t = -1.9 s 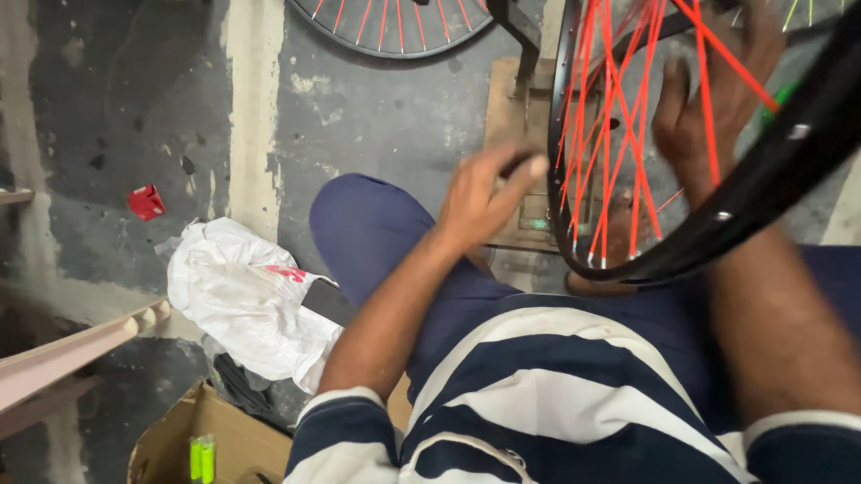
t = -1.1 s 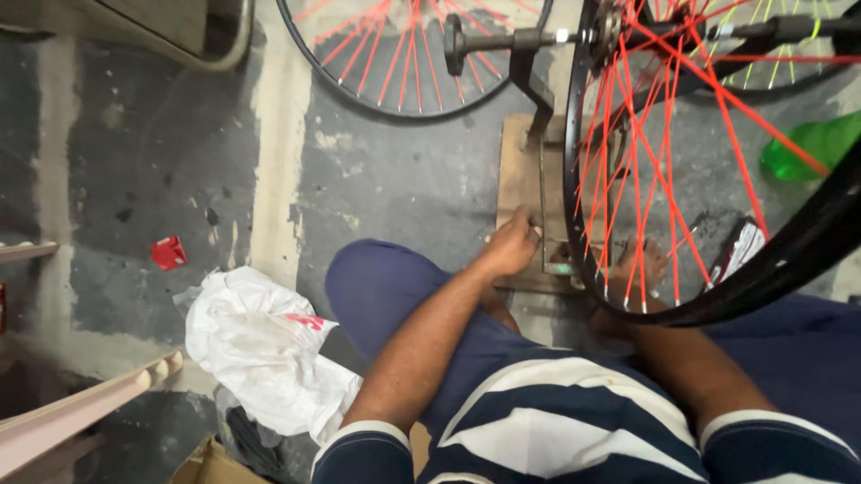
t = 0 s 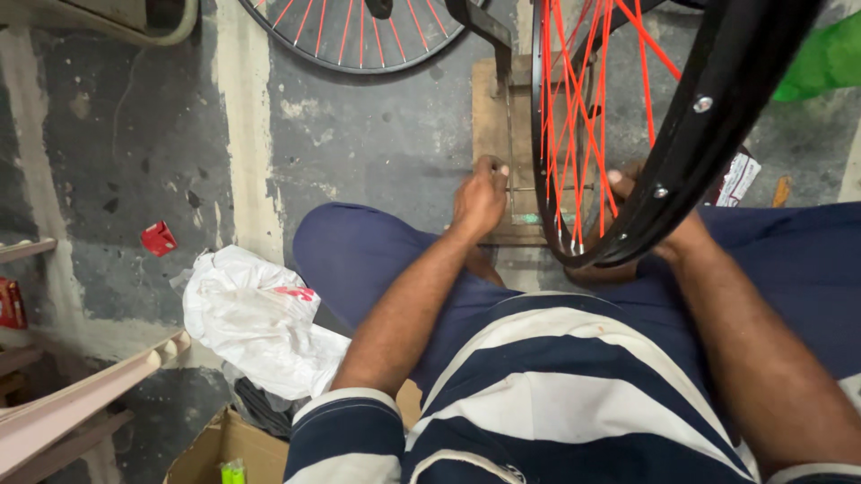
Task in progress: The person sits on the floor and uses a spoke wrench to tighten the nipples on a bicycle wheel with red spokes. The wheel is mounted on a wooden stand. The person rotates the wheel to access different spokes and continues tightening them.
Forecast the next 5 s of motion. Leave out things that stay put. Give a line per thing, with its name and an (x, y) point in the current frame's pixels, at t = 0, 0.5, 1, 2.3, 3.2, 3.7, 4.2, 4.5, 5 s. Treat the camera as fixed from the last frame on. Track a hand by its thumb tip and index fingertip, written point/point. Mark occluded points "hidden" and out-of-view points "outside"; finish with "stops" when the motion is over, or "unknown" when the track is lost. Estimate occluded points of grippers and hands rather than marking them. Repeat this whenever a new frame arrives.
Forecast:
black bicycle wheel with red spokes: (639, 121) (649, 116) (638, 116) outside outside outside outside outside outside
left hand: (505, 169)/(497, 161) (559, 255)/(565, 226) (547, 243)/(548, 216) (528, 11)/outside outside outside outside outside outside
right hand: (615, 185)/(624, 187) (585, 180)/(582, 181) (587, 181)/(580, 181) outside outside outside outside outside outside

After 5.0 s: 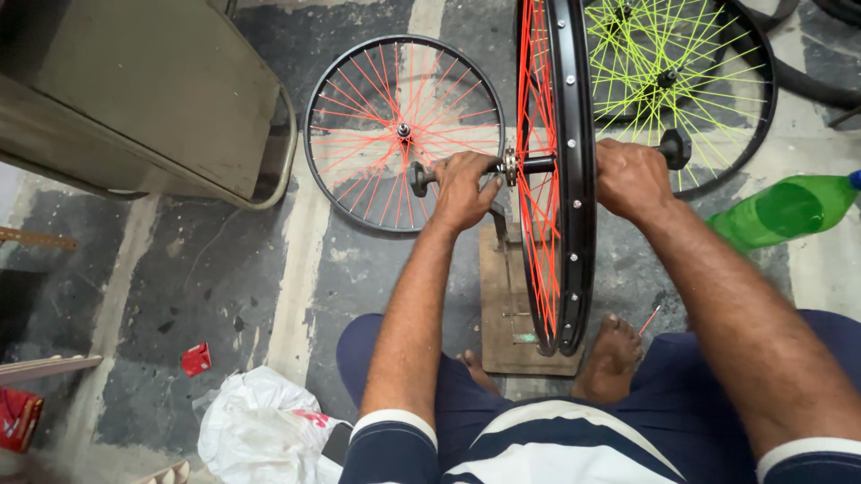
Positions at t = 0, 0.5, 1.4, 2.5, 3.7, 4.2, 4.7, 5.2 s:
black bicycle wheel with red spokes: (554, 164) (553, 161) (548, 144) (560, 149) (528, 168) stops
red pliers: hidden hidden hidden (774, 423) hidden hidden outside (563, 240)
round silver spoke wrench: hidden hidden (581, 308) hidden (561, 313) hidden hidden hidden
left hand: (498, 179)/(497, 161) (498, 175)/(495, 158) (506, 187)/(496, 148) (484, 280)/(468, 253) (467, 293)/(462, 277) (512, 336)/(505, 319) (844, 411)/(766, 246) (592, 365)/(612, 303)
right hand: (587, 163)/(592, 160) (590, 162)/(593, 159) (574, 317)/(573, 310) (696, 382)/(701, 378) (853, 313)/outside unknown

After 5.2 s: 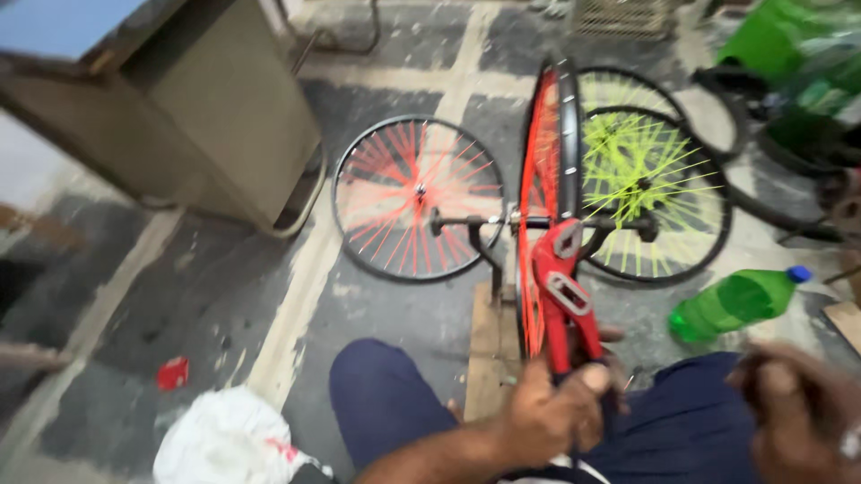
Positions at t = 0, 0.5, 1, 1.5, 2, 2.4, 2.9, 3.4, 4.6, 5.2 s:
red pliers: (569, 309) (500, 304) (512, 290) (513, 293) (508, 294) (507, 293) (509, 295) (510, 297) (575, 340) hidden
silver open-end spanner: hidden (605, 349) (601, 360) (596, 372) (586, 359) (582, 291) (594, 273) hidden (660, 350) hidden
left hand: (601, 375)/(616, 339) (511, 330)/(503, 310) (517, 313)/(509, 291) (525, 311)/(498, 274) (522, 314)/(512, 272) (526, 316)/(512, 272) (526, 316)/(513, 272) (522, 314)/(511, 270) (575, 373)/(551, 310) (572, 322)/(544, 263)
right hand: (757, 364)/(752, 346) (603, 351)/(606, 357) (598, 362)/(598, 362) (593, 376)/(595, 368) (581, 374)/(590, 369) (575, 301)/(576, 293) (568, 275)/(568, 267) (576, 272)/(572, 271) (634, 344)/(619, 329) (754, 421)/(746, 421)

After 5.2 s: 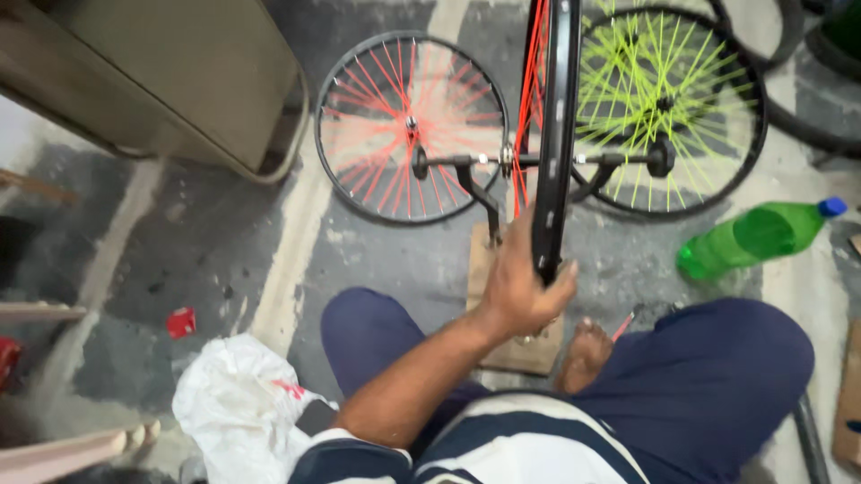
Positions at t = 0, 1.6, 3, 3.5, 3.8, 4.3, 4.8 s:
black bicycle wheel with red spokes: (545, 159) (546, 173) (573, 254) (569, 254) (574, 255) (611, 264) (625, 259)
left hand: (571, 274)/(538, 207) (529, 356)/(518, 332) (517, 352)/(518, 333) (519, 355)/(516, 332) (520, 353)/(519, 331) (534, 274)/(524, 256) (563, 305)/(545, 266)
right hand: (770, 368)/(761, 366) (744, 231)/(760, 226) unknown

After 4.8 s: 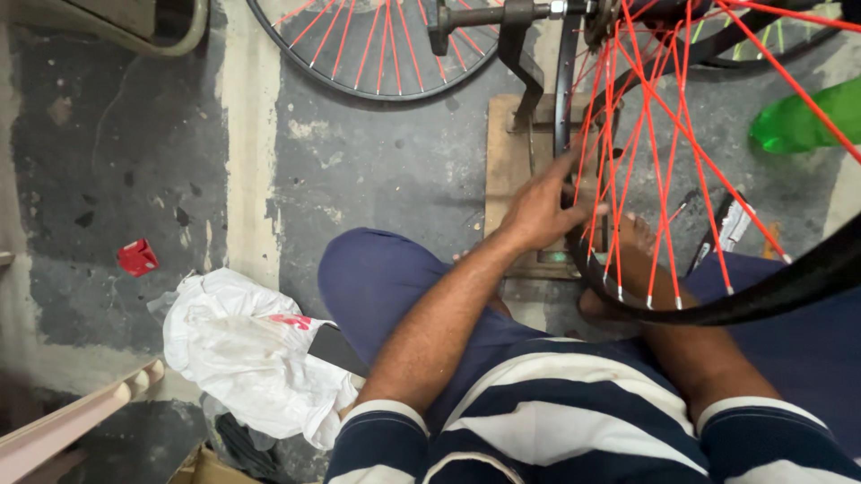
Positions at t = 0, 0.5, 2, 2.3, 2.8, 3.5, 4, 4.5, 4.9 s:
black bicycle wheel with red spokes: (700, 141) (682, 143) (670, 146) (677, 141) (688, 106) (682, 120) (670, 141) (675, 140) (680, 137)
round silver spoke wrench: hidden hidden (554, 235) (554, 239) (565, 238) (582, 247) (597, 273) (576, 222) hidden
left hand: (601, 204)/(577, 147) (595, 186)/(597, 171) (594, 189)/(596, 172) (591, 204)/(593, 185) (599, 229)/(584, 196) (614, 236)/(588, 204) (596, 256)/(625, 224) (578, 187)/(571, 169) (597, 203)/(597, 194)
right hand: (606, 234)/(615, 221) (628, 199)/(624, 187) (586, 226)/(590, 216) (587, 226)/(586, 212) (579, 267)/(589, 236) (582, 261)/(598, 241) (608, 281)/(616, 271) (630, 253)/(615, 221) (634, 206)/(629, 201)

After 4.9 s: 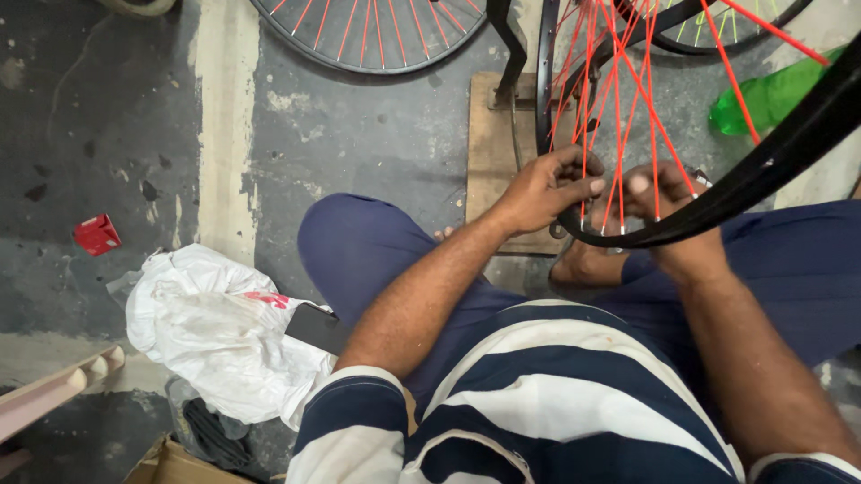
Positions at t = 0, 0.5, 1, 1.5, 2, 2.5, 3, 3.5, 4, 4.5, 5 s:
black bicycle wheel with red spokes: (679, 114) (679, 108) (672, 69) (669, 95) (677, 113) (672, 113) (673, 117) (673, 122) (676, 123) (687, 116) (687, 108)
round silver spoke wrench: hidden hidden hidden hidden (625, 176) (609, 187) (606, 187) (597, 193) (589, 193) (577, 195) (580, 187)
left hand: (598, 179)/(597, 172) (576, 138)/(574, 124) (552, 117)/(549, 114) (595, 125)/(587, 126) (590, 147)/(591, 139) (590, 146)/(589, 138) (590, 146)/(588, 140) (589, 147)/(586, 139) (590, 146)/(587, 140) (588, 155)/(587, 143) (588, 153)/(587, 142)
right hand: (633, 181)/(628, 179) (632, 149)/(637, 147) (597, 169)/(602, 149) (605, 162)/(609, 150) (624, 168)/(621, 161) (605, 187)/(592, 180) (606, 187)/(593, 174) (604, 187)/(595, 175) (600, 189)/(590, 182) (582, 190)/(579, 179) (590, 177)/(581, 177)

